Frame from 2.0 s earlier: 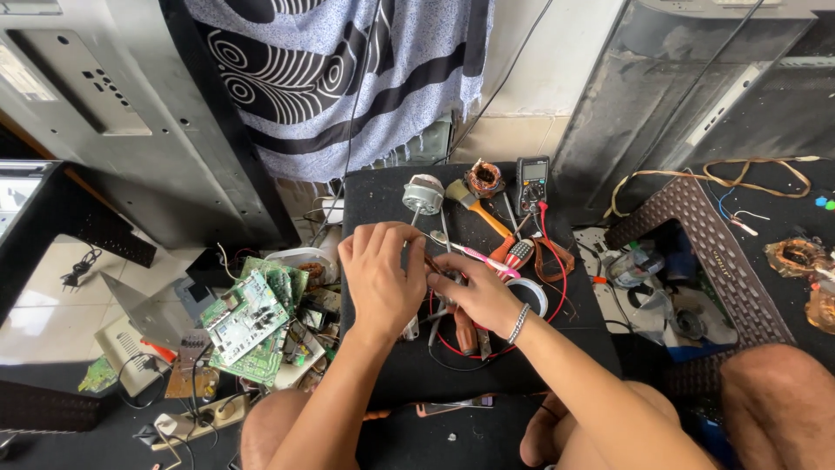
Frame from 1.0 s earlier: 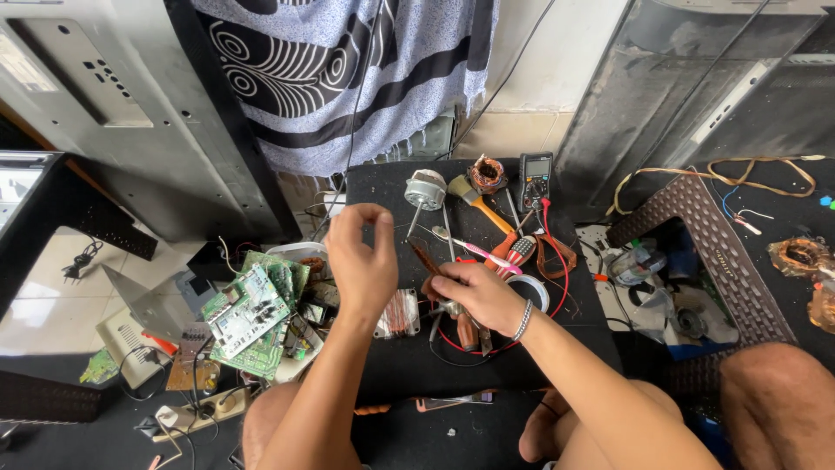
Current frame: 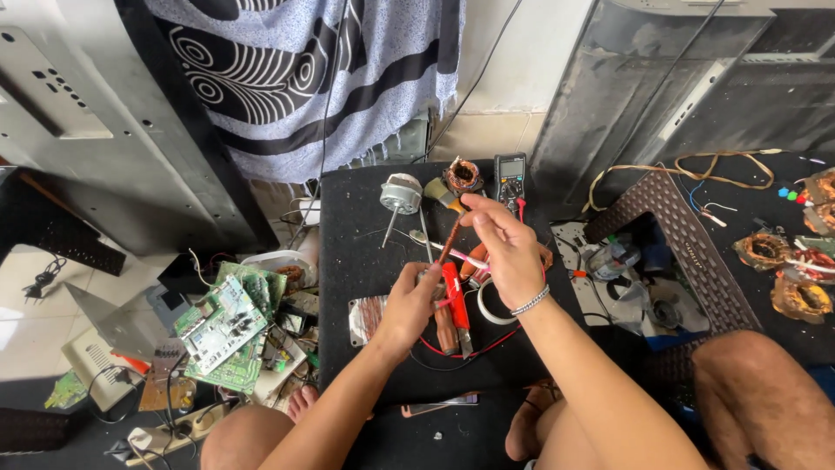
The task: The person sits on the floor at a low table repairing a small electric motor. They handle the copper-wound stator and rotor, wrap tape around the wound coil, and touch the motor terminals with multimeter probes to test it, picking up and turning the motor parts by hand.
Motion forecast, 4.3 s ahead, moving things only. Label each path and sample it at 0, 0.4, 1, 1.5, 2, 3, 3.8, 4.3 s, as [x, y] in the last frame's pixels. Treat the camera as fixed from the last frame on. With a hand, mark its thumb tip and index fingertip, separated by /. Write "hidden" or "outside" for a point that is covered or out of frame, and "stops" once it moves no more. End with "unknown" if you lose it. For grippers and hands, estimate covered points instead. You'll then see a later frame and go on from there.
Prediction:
motor rotor with copper-wrapped shaft: [437, 266] [441, 292] [385, 290] [320, 242] [375, 254] [353, 253] [366, 241] [363, 257]
left hand: [437, 268]/[436, 271] [442, 289]/[429, 307] [389, 286]/[376, 303] [327, 242]/[318, 257] [394, 259]/[382, 259] [374, 261]/[361, 262] [359, 245]/[331, 255] [354, 250]/[331, 243]
right hand: [476, 214]/[459, 216] [516, 202]/[506, 212] [586, 183]/[574, 191] [713, 208]/[701, 201] [466, 253]/[455, 240] [524, 208]/[514, 189] [783, 306]/[774, 294] [592, 391]/[598, 366]

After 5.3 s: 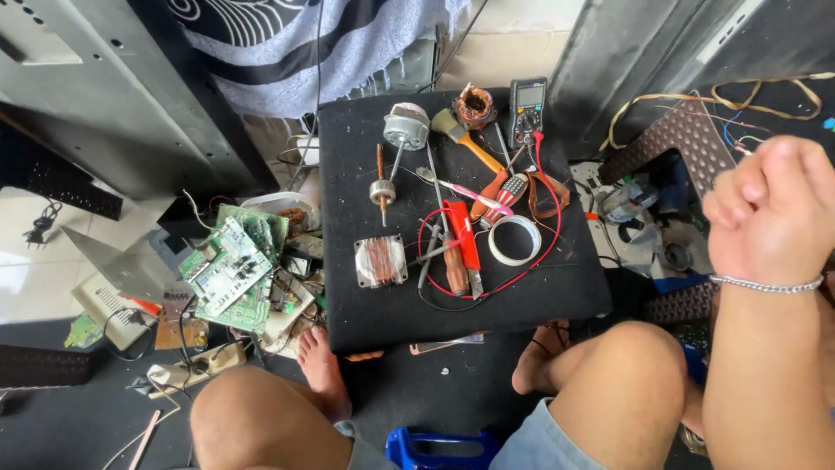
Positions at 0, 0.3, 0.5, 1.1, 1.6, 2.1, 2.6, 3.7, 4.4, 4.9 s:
thin copper wire strand: hidden hidden hidden [436, 240] [431, 249] [427, 257] [423, 265] [432, 246] [442, 243] [441, 244]
right hand: [777, 148]/[771, 161] [591, 181]/[583, 188] [491, 241]/[486, 245] [473, 245]/[466, 251] [421, 375]/[426, 375] [447, 433]/[451, 426] [436, 290]/[422, 264] [448, 246]/[445, 247] [450, 236]/[446, 238] [451, 237]/[442, 241]

